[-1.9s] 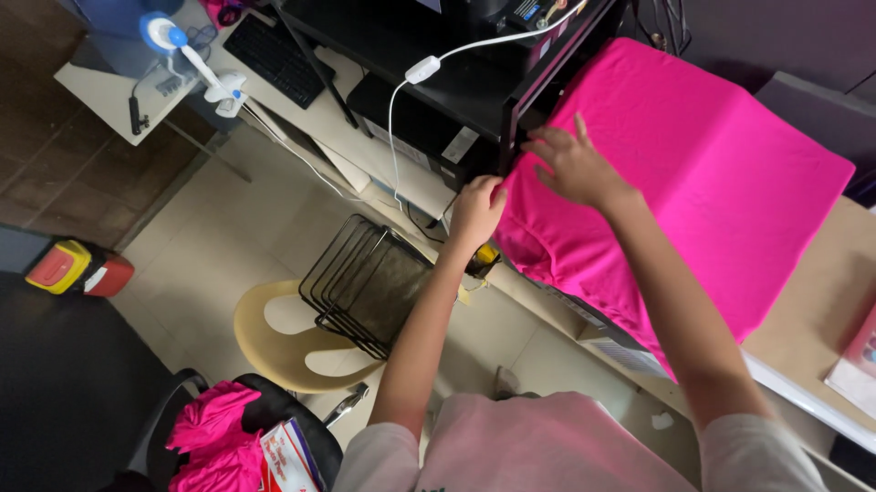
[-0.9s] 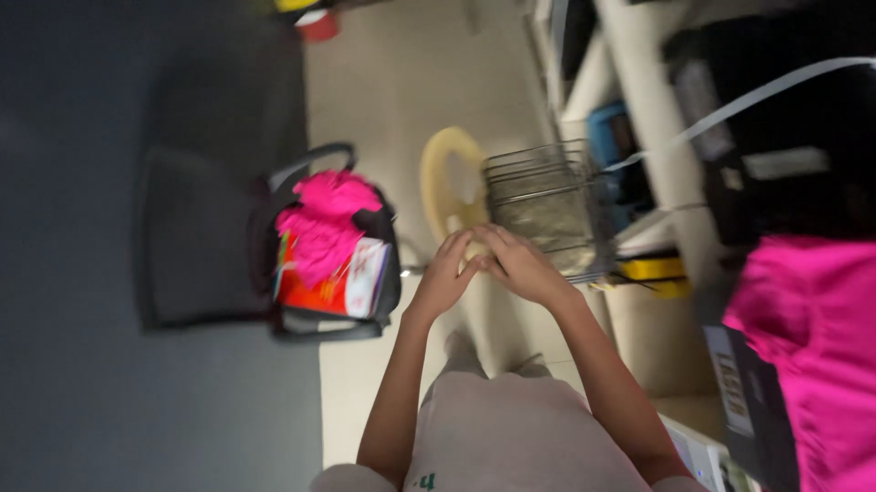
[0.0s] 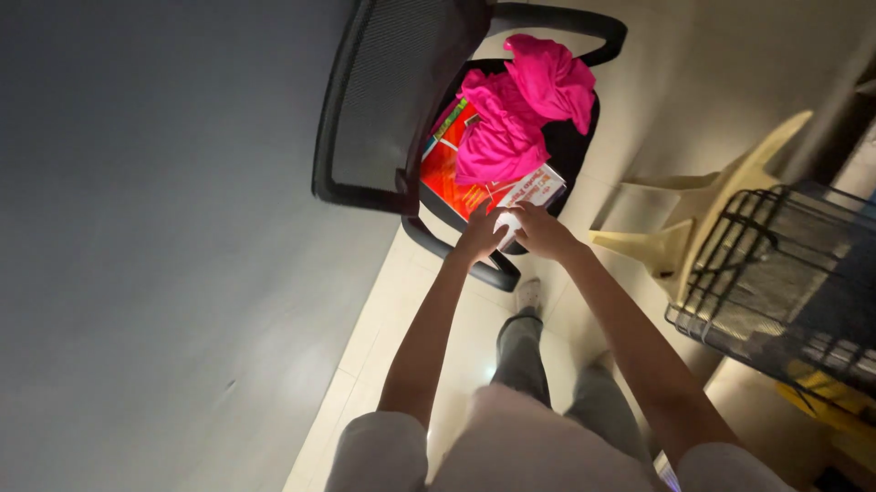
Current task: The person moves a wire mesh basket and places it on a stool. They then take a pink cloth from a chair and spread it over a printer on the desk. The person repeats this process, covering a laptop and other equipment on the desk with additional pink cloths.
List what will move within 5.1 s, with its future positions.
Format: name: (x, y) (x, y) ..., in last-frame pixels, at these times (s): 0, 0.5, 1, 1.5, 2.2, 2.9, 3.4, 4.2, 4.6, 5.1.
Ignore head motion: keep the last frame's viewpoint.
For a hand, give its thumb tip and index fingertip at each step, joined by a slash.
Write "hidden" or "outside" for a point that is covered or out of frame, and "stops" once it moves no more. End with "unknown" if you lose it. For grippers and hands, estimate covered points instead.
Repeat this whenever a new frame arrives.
pink cloth: (498, 137) (498, 137) (477, 151) (471, 206) (709, 311) outside outside outside outside outside
left hand: (508, 229)/(506, 206) (499, 226)/(497, 205) (478, 212)/(457, 182) (460, 223)/(455, 212) (734, 326)/(725, 295) outside outside outside outside outside
right hand: (517, 234)/(510, 209) (514, 211)/(514, 193) (481, 199)/(477, 190) (472, 217)/(467, 204) (850, 322)/(870, 312) outside outside outside outside outside

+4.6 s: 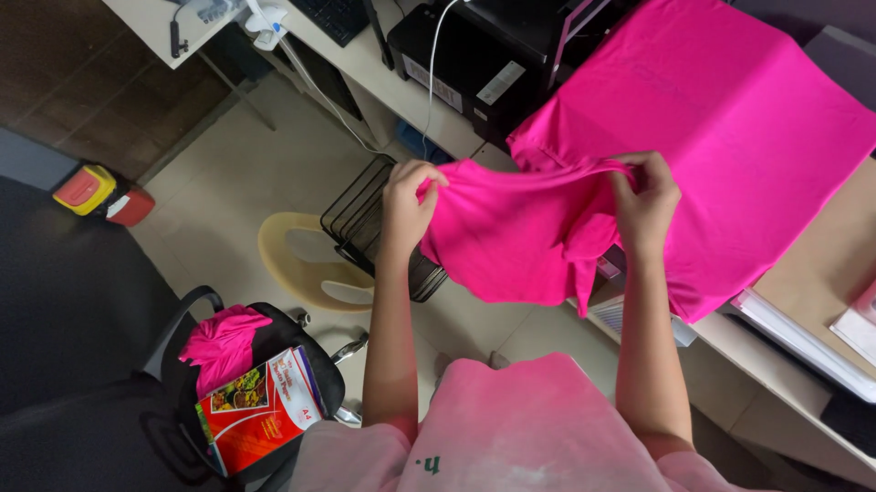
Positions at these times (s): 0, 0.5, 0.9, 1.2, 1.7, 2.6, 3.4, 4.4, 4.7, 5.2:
pink cloth: (517, 230) (528, 242) (506, 225) (506, 198) (531, 118) outside outside outside stops
left hand: (436, 185)/(440, 181) (536, 195)/(546, 147) (525, 149)/(519, 138) (514, 150)/(497, 95) (521, 52)/(522, 22) outside outside outside outside outside
right hand: (617, 170)/(620, 161) (530, 190)/(532, 166) (517, 208)/(516, 190) (526, 160)/(524, 148) (528, 120)/(543, 71) outside outside outside outside outside

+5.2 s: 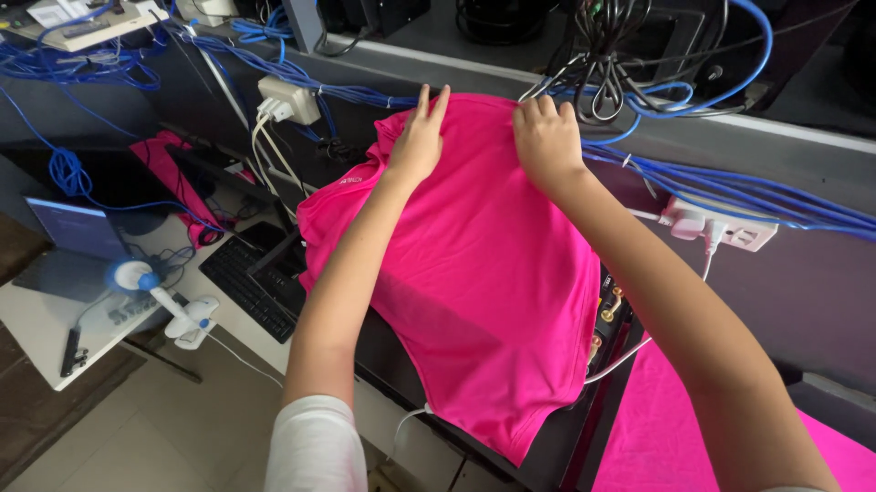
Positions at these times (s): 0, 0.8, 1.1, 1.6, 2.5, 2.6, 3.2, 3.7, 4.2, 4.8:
pink cloth: (465, 267) (465, 264) (469, 266) (453, 262) (472, 257) (470, 255) (472, 257) (458, 245) (454, 236) (469, 242)
left hand: (434, 135)/(443, 88) (428, 93)/(432, 86) (425, 107)/(427, 99) (406, 97)/(405, 109) (552, 141)/(551, 121) (555, 139)/(548, 123) (557, 141)/(539, 136) (584, 244)/(570, 234) (535, 291)/(541, 289) (571, 334)/(566, 319)
right hand: (524, 131)/(525, 115) (519, 138)/(533, 125) (522, 138)/(535, 128) (533, 143)/(528, 116) (570, 176)/(574, 181) (576, 174)/(575, 184) (588, 210)/(601, 204) (575, 220)/(588, 220) (616, 230)/(617, 234) (608, 238)/(606, 231)

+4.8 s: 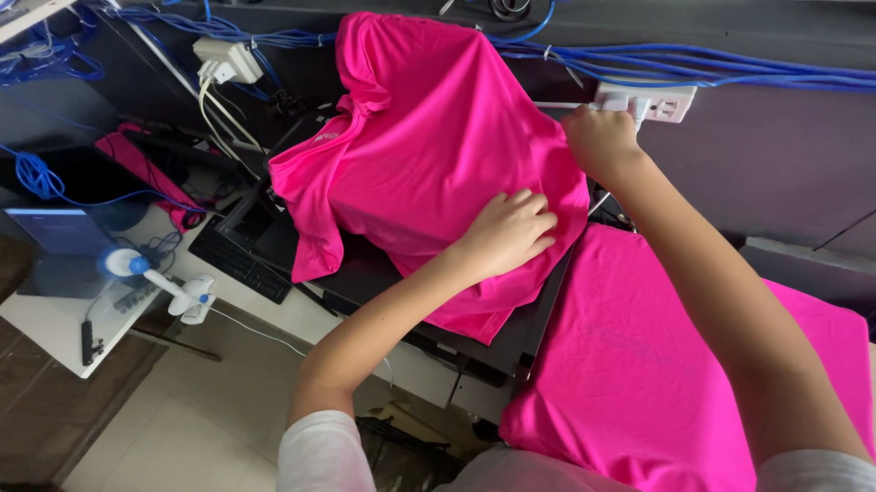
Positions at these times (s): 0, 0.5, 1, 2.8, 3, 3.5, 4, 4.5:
pink cloth: (438, 171) (440, 180) (484, 206) (461, 219) (458, 217) (450, 223) (454, 220) (459, 225)
left hand: (550, 242)/(544, 229) (481, 190)/(478, 182) (348, 176)/(327, 165) (361, 66)/(351, 50) (341, 45)/(341, 49) (371, 69)/(365, 36) (368, 66)/(368, 51) (352, 71)/(383, 87)
right hand: (579, 139)/(577, 132) (536, 164)/(549, 150) (408, 114)/(373, 96) (397, 39)/(391, 19) (399, 43)/(395, 38) (387, 52)/(375, 27) (384, 53)/(384, 46) (389, 54)/(386, 50)

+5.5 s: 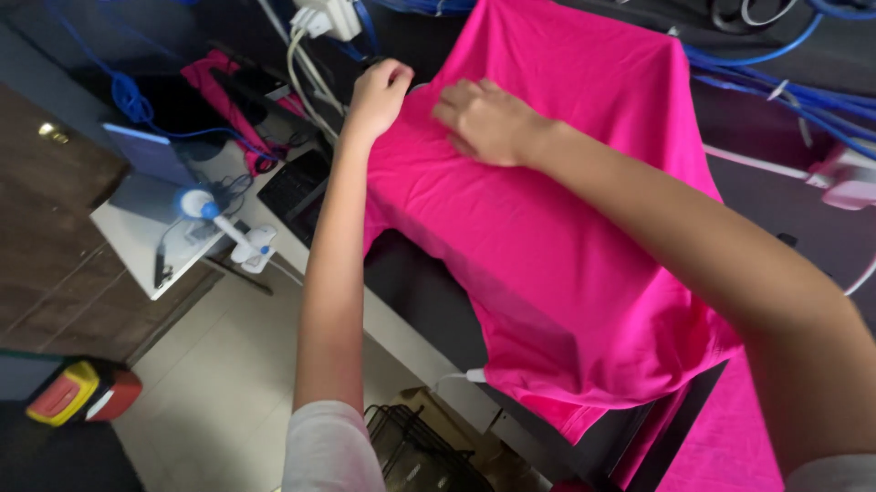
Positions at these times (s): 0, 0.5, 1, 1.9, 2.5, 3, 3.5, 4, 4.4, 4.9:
pink cloth: (554, 205) (555, 183) (560, 166) (521, 171) (518, 177) (514, 184) (529, 166) (561, 176) stops
white cable with inline switch: (475, 374) (475, 374) (475, 374) (475, 374) (501, 395) (523, 388) (545, 378) (588, 423) (581, 366) (564, 400)
left hand: (409, 72)/(406, 71) (354, 152)/(380, 154) (383, 189)/(371, 176) (428, 263)/(430, 255) (519, 381)/(518, 358) (543, 382)/(552, 339) (558, 359)/(551, 338) (612, 389)/(609, 351) (607, 329)/(608, 333) (606, 333)/(599, 327)
right hand: (457, 137)/(442, 110) (435, 284)/(422, 272) (442, 291)/(436, 285) (480, 301)/(483, 296) (528, 312)/(529, 309) (614, 292)/(621, 296) (689, 253)/(687, 231) (715, 323)/(689, 309) (668, 311)/(649, 290) (672, 298)/(658, 272)

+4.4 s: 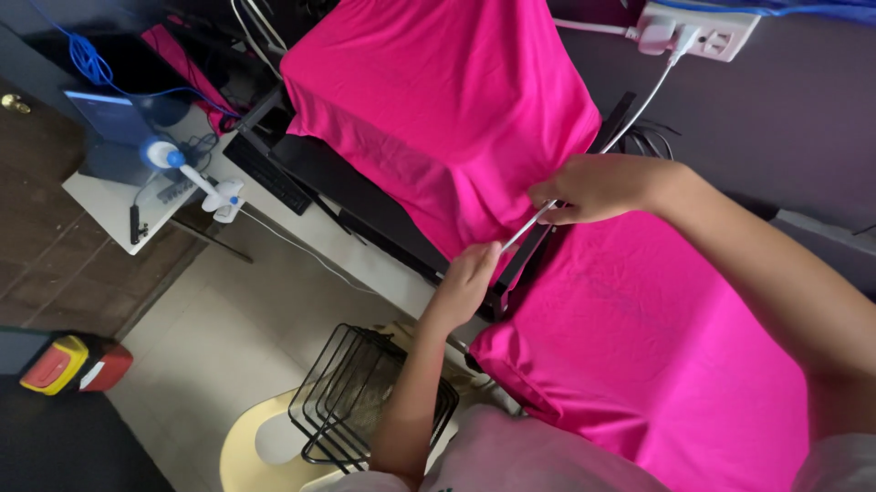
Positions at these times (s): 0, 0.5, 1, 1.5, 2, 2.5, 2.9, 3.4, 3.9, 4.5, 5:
pink cloth: (445, 102) (445, 102) (444, 110) (454, 117) (454, 270) (454, 270) (454, 270) hidden hidden hidden hidden
white cable with inline switch: (479, 280) (466, 311) (472, 321) (472, 321) (472, 321) (472, 321) (472, 321) hidden hidden hidden hidden
left hand: (495, 242)/(505, 251) (495, 247)/(495, 245) (457, 235)/(453, 223) (448, 226)/(439, 217) (446, 280)/(441, 262) (409, 487)/(400, 457) outside outside outside outside outside
right hand: (542, 220)/(534, 207) (548, 210)/(539, 189) (539, 216)/(534, 197) (533, 202)/(529, 188) (471, 275)/(465, 257) (424, 485)/(413, 464) outside outside outside outside outside

